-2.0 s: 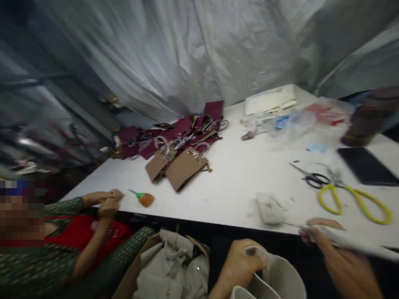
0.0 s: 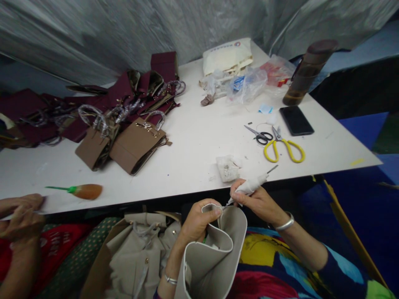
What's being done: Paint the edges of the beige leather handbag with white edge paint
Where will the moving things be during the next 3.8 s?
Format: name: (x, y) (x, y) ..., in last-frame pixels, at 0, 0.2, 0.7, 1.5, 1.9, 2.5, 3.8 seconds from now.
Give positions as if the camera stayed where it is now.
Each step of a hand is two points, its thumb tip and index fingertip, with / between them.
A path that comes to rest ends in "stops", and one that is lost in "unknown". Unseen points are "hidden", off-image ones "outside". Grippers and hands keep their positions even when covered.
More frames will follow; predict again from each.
beige leather handbag: (212, 256) (212, 256) (207, 259) (215, 291) outside outside hidden
white wrapped edge paint applicator: (251, 185) (249, 184) (266, 219) (253, 234) (243, 236) (248, 246) hidden
left hand: (223, 210)/(220, 209) (224, 209)/(220, 209) (220, 207)/(215, 208) (221, 229)/(214, 224) (224, 241)/(217, 233) (222, 245)/(219, 223) (203, 224)/(206, 216)
right hand: (232, 195)/(232, 198) (228, 192)/(230, 196) (237, 222)/(234, 220) (221, 243)/(227, 227) (214, 244)/(222, 229) (217, 235)/(223, 236) unknown

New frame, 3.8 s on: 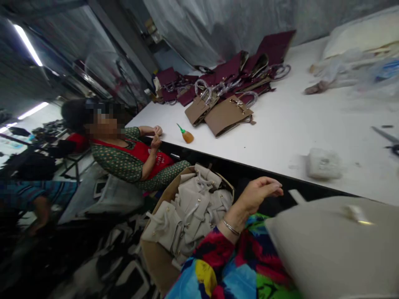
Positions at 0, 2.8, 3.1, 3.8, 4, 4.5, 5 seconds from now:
beige leather handbag: hidden (209, 210) (256, 220) (276, 217) (276, 217) (274, 225) (271, 233)
white wrapped edge paint applicator: hidden (327, 231) (282, 192) (304, 185) (304, 180) (324, 205) (300, 221)
left hand: (283, 187)/(280, 187) (191, 183)/(187, 170) (236, 178)/(231, 158) (250, 175)/(243, 151) (253, 175)/(247, 151) (247, 184)/(246, 163) (251, 195)/(282, 186)

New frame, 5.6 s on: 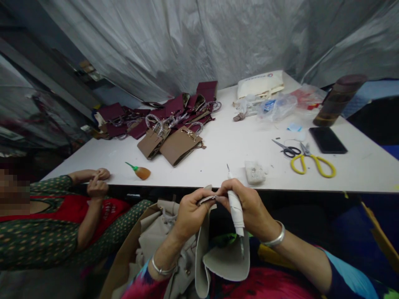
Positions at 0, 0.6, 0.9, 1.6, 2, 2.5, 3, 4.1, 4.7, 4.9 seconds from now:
beige leather handbag: (219, 245) (236, 238) (243, 235) (248, 217) (246, 215) (245, 216) (246, 218) (243, 216) (237, 219) (237, 219)
white wrapped edge paint applicator: (236, 210) (316, 181) (304, 182) (292, 175) (285, 175) (293, 174) (278, 173) (303, 174) (283, 174) (284, 175)
right hand: (221, 199)/(220, 195) (289, 169)/(277, 170) (278, 173)/(279, 173) (269, 171)/(269, 172) (266, 171)/(266, 171) (269, 170)/(269, 172) (262, 177)/(262, 185) (281, 171)/(277, 176) (267, 171)/(266, 173) (265, 171)/(265, 172)

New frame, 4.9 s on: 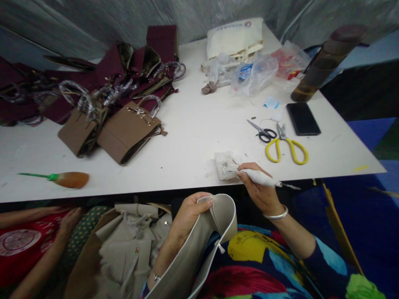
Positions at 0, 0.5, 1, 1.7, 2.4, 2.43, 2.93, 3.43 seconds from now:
beige leather handbag: (203, 245) (203, 250) (204, 253) (210, 258) (210, 272) (210, 273) (210, 287) (209, 291)
white wrapped edge paint applicator: (259, 178) (251, 174) (245, 176) (261, 208) (259, 213) (256, 214) (251, 234) (253, 240)
left hand: (215, 199)/(212, 198) (217, 205)/(214, 203) (219, 206)/(215, 204) (222, 207)/(218, 208) (226, 219)/(220, 215) (227, 220)/(221, 216) (235, 232)/(230, 226) (233, 237)/(230, 229)
right hand: (238, 173)/(237, 172) (233, 180)/(232, 187) (225, 184)/(227, 191) (228, 213)/(232, 216) (232, 199)/(230, 194) (230, 202)/(229, 196) (233, 231)/(231, 216) (234, 236)/(232, 224)

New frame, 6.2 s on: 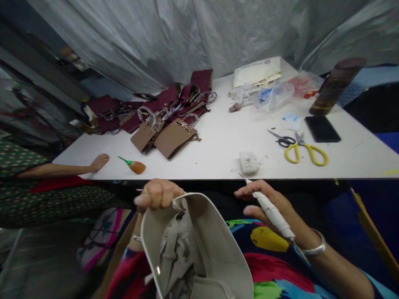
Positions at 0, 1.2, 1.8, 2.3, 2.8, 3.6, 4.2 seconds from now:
beige leather handbag: (196, 249) (222, 238) (205, 233) (204, 234) (215, 232) (166, 217) (238, 216)
white wrapped edge paint applicator: (273, 215) (247, 202) (248, 210) (254, 203) (250, 195) (293, 184) (290, 169)
left hand: (128, 213)/(151, 216) (220, 184)/(217, 195) (178, 159)/(182, 162) (182, 178)/(190, 174) (230, 195)/(228, 184) (155, 178)/(150, 183) (253, 190)/(250, 192)
right hand: (242, 209)/(243, 195) (229, 193)/(229, 188) (225, 204)/(226, 204) (224, 199)/(228, 193) (228, 188)/(233, 184) (271, 171)/(261, 172) (266, 163)/(268, 163)

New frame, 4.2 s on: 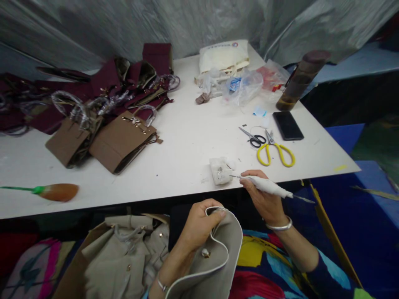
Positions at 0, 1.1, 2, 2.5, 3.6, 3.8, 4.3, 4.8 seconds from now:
beige leather handbag: (212, 257) (211, 242) (219, 244) (212, 242) (206, 246) (205, 248) (206, 251) (208, 253)
white wrapped edge paint applicator: (268, 186) (260, 182) (250, 182) (254, 180) (249, 186) (254, 179) (248, 183) (255, 213)
left hand: (228, 214)/(225, 215) (219, 202)/(219, 204) (229, 209)/(227, 213) (221, 203)/(218, 205) (219, 202)/(215, 204) stops
right hand: (242, 179)/(243, 177) (235, 177)/(236, 177) (230, 190)/(234, 197) (231, 174)/(231, 176) (229, 179)/(229, 179) (231, 175)/(232, 176) (227, 188)/(229, 195) (226, 209)/(227, 212)

